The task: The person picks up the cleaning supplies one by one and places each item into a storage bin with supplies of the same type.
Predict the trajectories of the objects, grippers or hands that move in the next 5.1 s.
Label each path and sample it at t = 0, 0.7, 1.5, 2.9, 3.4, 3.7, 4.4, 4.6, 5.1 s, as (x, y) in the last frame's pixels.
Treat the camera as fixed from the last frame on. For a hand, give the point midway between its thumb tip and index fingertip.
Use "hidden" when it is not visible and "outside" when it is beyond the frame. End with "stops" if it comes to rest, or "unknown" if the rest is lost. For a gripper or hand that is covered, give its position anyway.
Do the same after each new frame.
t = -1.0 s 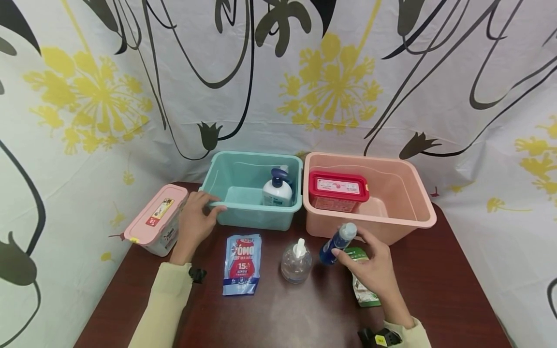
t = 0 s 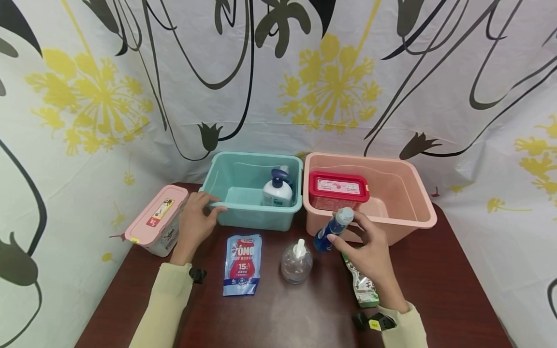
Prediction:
small blue bottle with clear cap: (332, 230) (328, 224) (318, 215) (309, 198) (304, 193) (302, 190) (294, 183) (289, 181) (280, 181)
right hand: (341, 225) (336, 217) (326, 209) (314, 192) (310, 185) (308, 182) (298, 176) (293, 174) (283, 173)

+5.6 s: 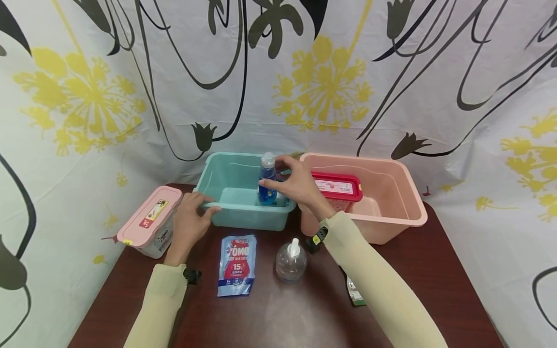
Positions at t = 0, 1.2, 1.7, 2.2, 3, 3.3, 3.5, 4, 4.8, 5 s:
small blue bottle with clear cap: (268, 180) (261, 185) (260, 188) (251, 201) stops
right hand: (270, 173) (263, 181) (262, 182) (266, 175) (270, 181) (272, 185) (276, 186) (285, 187) (301, 196) (304, 200)

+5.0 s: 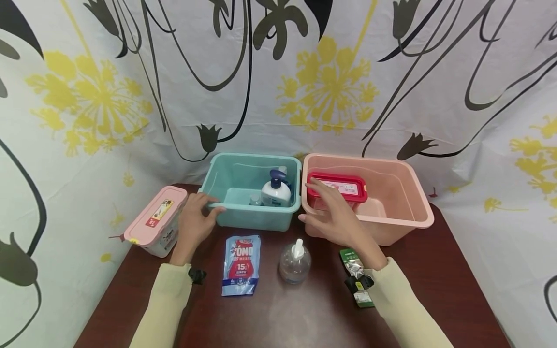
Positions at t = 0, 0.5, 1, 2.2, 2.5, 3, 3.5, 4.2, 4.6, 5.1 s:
green and silver pouch: (358, 273) (358, 273) (358, 273) (358, 273) (358, 273) (358, 273) (358, 273) (362, 277) (370, 276) (371, 276)
right hand: (309, 201) (317, 213) (322, 225) (332, 246) (336, 248) (346, 251) (358, 252) (373, 261) (376, 265) (379, 266)

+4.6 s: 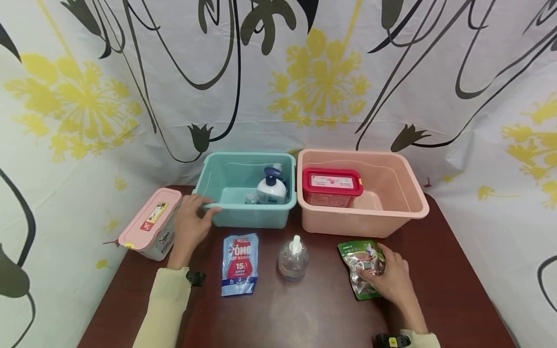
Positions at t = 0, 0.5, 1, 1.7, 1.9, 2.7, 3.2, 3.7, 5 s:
right hand: (373, 258) (377, 259) (378, 260) (373, 263) (370, 262) (367, 259) (370, 256) (370, 252) (374, 242)

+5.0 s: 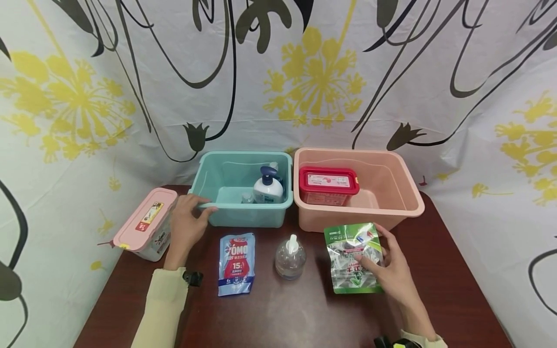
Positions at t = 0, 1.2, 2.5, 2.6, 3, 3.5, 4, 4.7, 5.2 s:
green and silver pouch: (355, 258) (359, 242) (362, 221) (363, 220) (365, 212) (370, 203) (373, 196) (381, 183) (382, 179)
right hand: (371, 240) (378, 227) (383, 206) (384, 204) (388, 197) (392, 187) (397, 181) (406, 170) (408, 165)

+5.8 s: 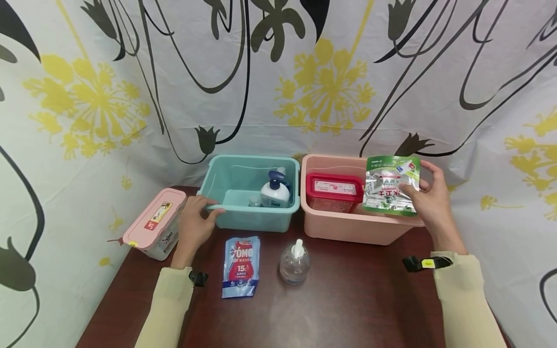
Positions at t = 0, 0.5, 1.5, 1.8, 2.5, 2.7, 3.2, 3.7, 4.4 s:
green and silver pouch: (392, 186) (393, 186) (395, 186) (394, 186) (372, 208) stops
right hand: (416, 172) (416, 171) (412, 169) (411, 168) (399, 172) (397, 173) (391, 176) (384, 183) (373, 196)

